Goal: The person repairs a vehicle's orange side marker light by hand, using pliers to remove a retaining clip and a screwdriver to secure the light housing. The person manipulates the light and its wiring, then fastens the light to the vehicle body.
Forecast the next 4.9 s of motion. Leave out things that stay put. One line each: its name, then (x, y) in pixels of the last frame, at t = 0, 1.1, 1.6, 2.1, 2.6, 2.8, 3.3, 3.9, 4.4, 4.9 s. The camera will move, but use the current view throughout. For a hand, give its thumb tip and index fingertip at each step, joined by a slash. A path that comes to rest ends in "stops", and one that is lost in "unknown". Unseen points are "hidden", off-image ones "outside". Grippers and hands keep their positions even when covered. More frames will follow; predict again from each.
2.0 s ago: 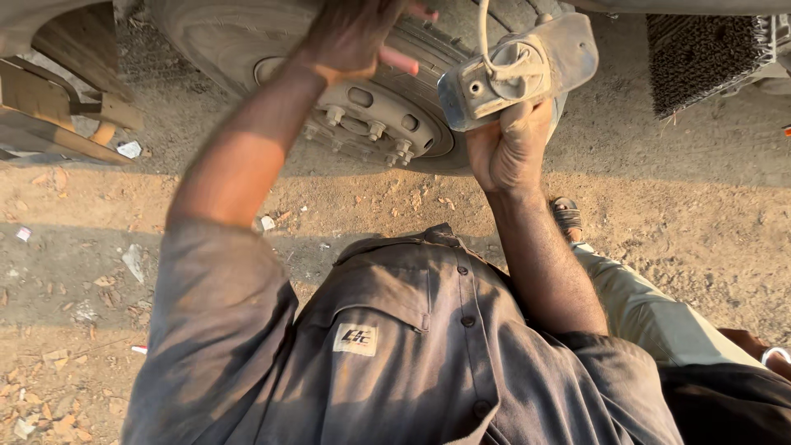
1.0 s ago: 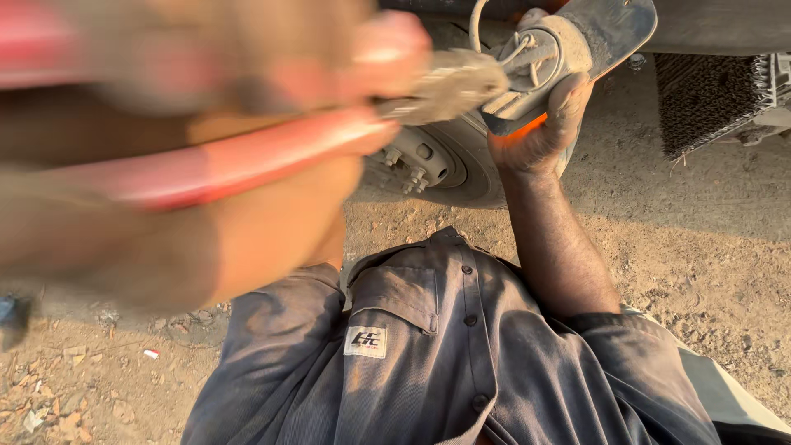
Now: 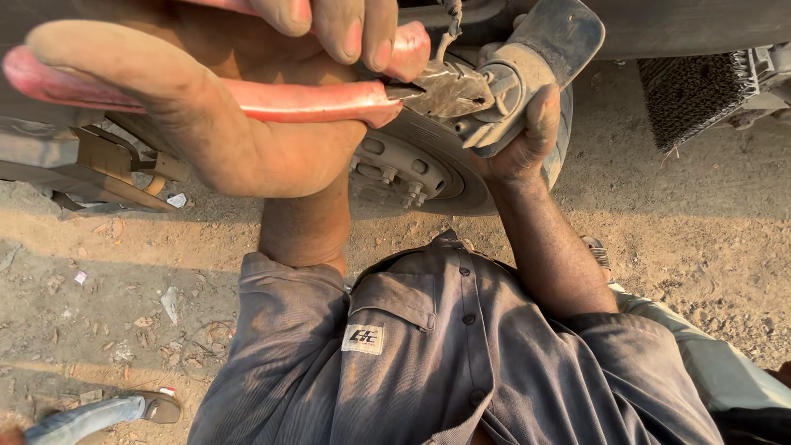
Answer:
orange side marker light: (534, 77) (511, 67) (507, 64) (494, 61) (513, 33) (502, 35) (514, 40) (522, 28) (490, 25) (476, 10)
red-handled pliers: (334, 80) (309, 210) (315, 195) (297, 215) (277, 188) (113, 356) (218, 224) (252, 77) (251, 84) (284, 137)
left hand: (118, 112)/(280, 78) (126, 347)/(238, 270) (144, 314)/(258, 241) (165, 335)/(248, 279) (51, 250)/(203, 176) unknown
right hand: (557, 94)/(512, 49) (566, 55)/(509, 8) (571, 44)/(501, 18) (566, 36)/outside (563, 24)/outside (554, 33)/outside (571, 31)/outside (550, 39)/(499, 4) (511, 48)/(489, 3) (505, 31)/outside

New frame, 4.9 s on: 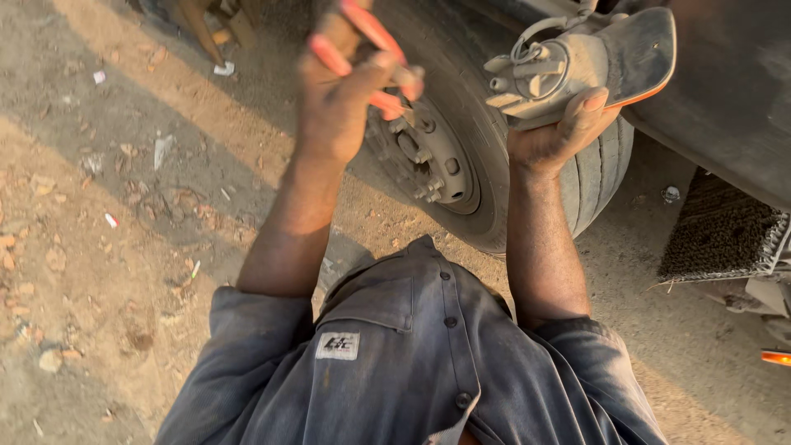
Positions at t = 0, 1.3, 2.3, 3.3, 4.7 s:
orange side marker light: (583, 72) (470, 104) (486, 112) (500, 119) (532, 72)
red-handled pliers: (374, 72) (437, 189) (689, 180) (700, 189) (581, 156)
left hand: (382, 48)/(380, 17) (447, 140)/(452, 146) (460, 129)/(488, 101) (504, 170)/(503, 87) (495, 20)/(530, 37)
right hand: (597, 102)/(596, 45) (450, 164)/(433, 154) (698, 169)/outside outside (533, 141)/(611, 105)

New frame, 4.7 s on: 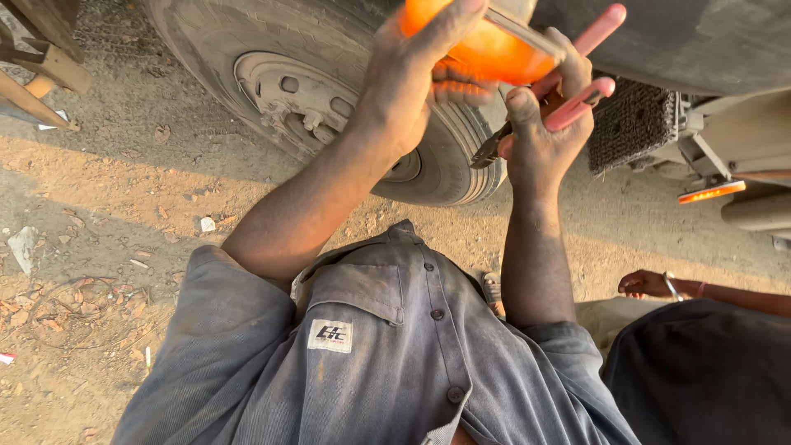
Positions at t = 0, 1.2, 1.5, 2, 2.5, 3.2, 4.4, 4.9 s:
orange side marker light: (484, 37) outside outside outside outside outside outside outside
red-handled pliers: (550, 99) (601, 54) (522, 127) (560, 122) (544, 112) (521, 189) (618, 151) hidden
left hand: (468, 5)/(475, 5) outside (503, 25)/outside (470, 31)/outside (481, 30)/outside (448, 23)/outside (405, 50)/outside (494, 49)/outside
right hand: (511, 102)/(554, 45) (538, 34)/(574, 13) (489, 116)/(500, 97) (511, 115)/(522, 98) (480, 113)/(512, 65) (467, 180)/(491, 146) (552, 139)/(588, 98) unknown

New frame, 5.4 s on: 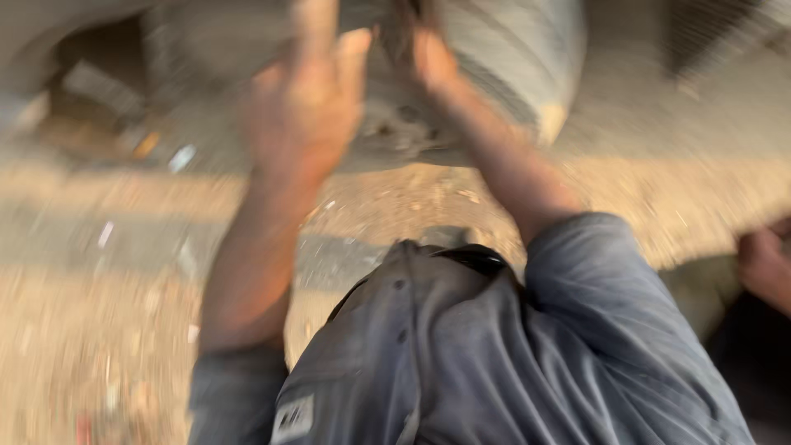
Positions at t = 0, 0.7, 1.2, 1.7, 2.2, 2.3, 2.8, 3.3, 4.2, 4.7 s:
long screwdriver with green handle and yellow shaft: hidden hidden hidden hidden outside outside (517, 36) (338, 12) (335, 179) (336, 168)
small metal screw: hidden (658, 216) hidden hidden hidden hidden hidden hidden outside outside
left hand: (355, 44)/outside (339, 87)/(291, 31) (349, 95)/(271, 36) (351, 89)/(268, 29) (348, 89)/(285, 25) (359, 85)/(289, 21) (450, 98)/outside (367, 20)/(354, 7) (337, 270)/(308, 269) (334, 272)/(318, 273)
right hand: (399, 39)/(419, 4) (725, 207)/(716, 171) (643, 145)/(652, 142) outside outside outside (451, 76)/(437, 75) outside outside outside

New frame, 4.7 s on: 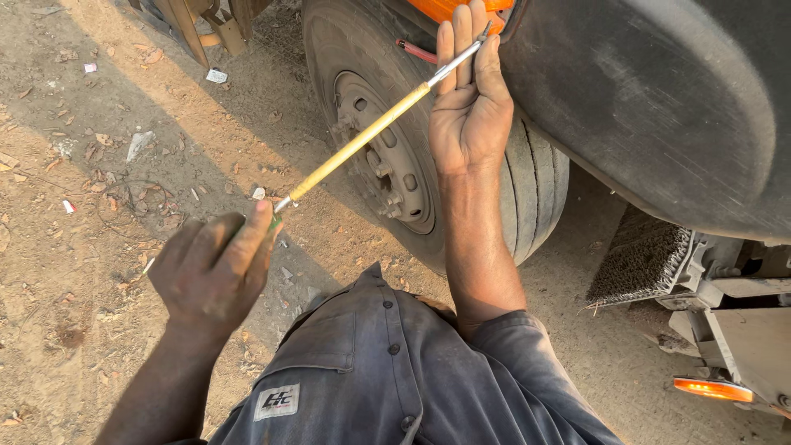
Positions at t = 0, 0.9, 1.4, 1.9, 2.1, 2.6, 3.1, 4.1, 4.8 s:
orange side marker light: (457, 9) (457, 9) (457, 9) (453, 2) (461, 4) (472, 29) (476, 34) outside outside
long screwdriver with green handle and yellow shaft: (346, 152) (348, 132) (365, 132) outside outside (415, 16) (416, 21) outside outside
small metal screw: (489, 26) (512, 35) hidden hidden hidden hidden hidden hidden hidden
left hand: (275, 225)/(265, 209) (287, 207)/(276, 161) (305, 184)/(296, 146) (411, 54)/(393, 49) (450, 8)/(425, 17) (452, 12)/(434, 27) (444, 12)/(432, 5) outside outside
right hand: (495, 49)/(485, 15) (504, 41)/(489, 28) (511, 35)/(480, 37) (492, 21)/(468, 48) (499, 22)/(507, 35) (513, 35)/(513, 43) (509, 33)/(508, 43) (467, 28)/(468, 38) (450, 33)/(421, 75)

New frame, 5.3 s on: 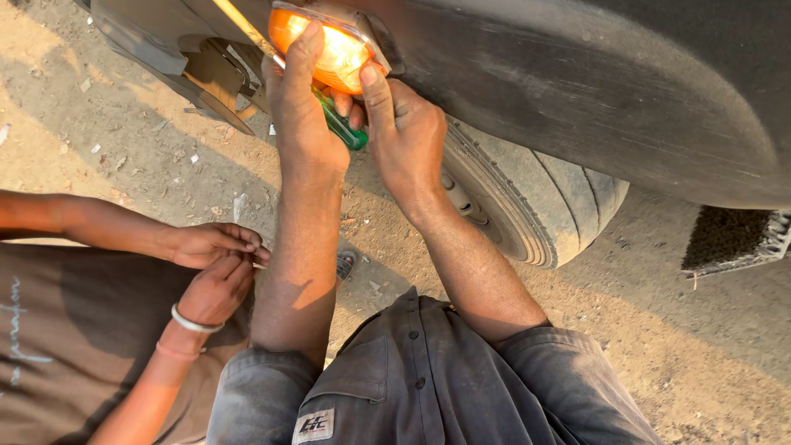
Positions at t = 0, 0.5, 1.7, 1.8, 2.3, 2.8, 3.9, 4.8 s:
orange side marker light: (326, 49) (321, 50) (364, 32) (367, 29) (381, 22) (387, 21) (385, 41) (397, 37)
long screwdriver with green handle and yellow shaft: (253, 35) (246, 31) (315, 206) (312, 204) (309, 180) (286, 208) (308, 207) (295, 196)
small metal screw: hidden hidden (401, 23) (399, 21) (409, 8) (413, 2) hidden hidden
left hand: (302, 38)/(306, 38) (296, 36)/(315, 41) (289, 265)/(266, 249) (290, 295)/(263, 277) (266, 279)/(250, 260) (246, 329)/(222, 301) (242, 303)/(265, 306) (268, 304)/(237, 282)
right hand: (370, 71)/(354, 110) (370, 70)/(355, 116) (417, 31)/(377, 33) (419, 30)/(380, 34) (425, 24)/(388, 20) (431, 23)/(393, 16) (412, 3)/(365, 14) (408, 8)/(377, 13)

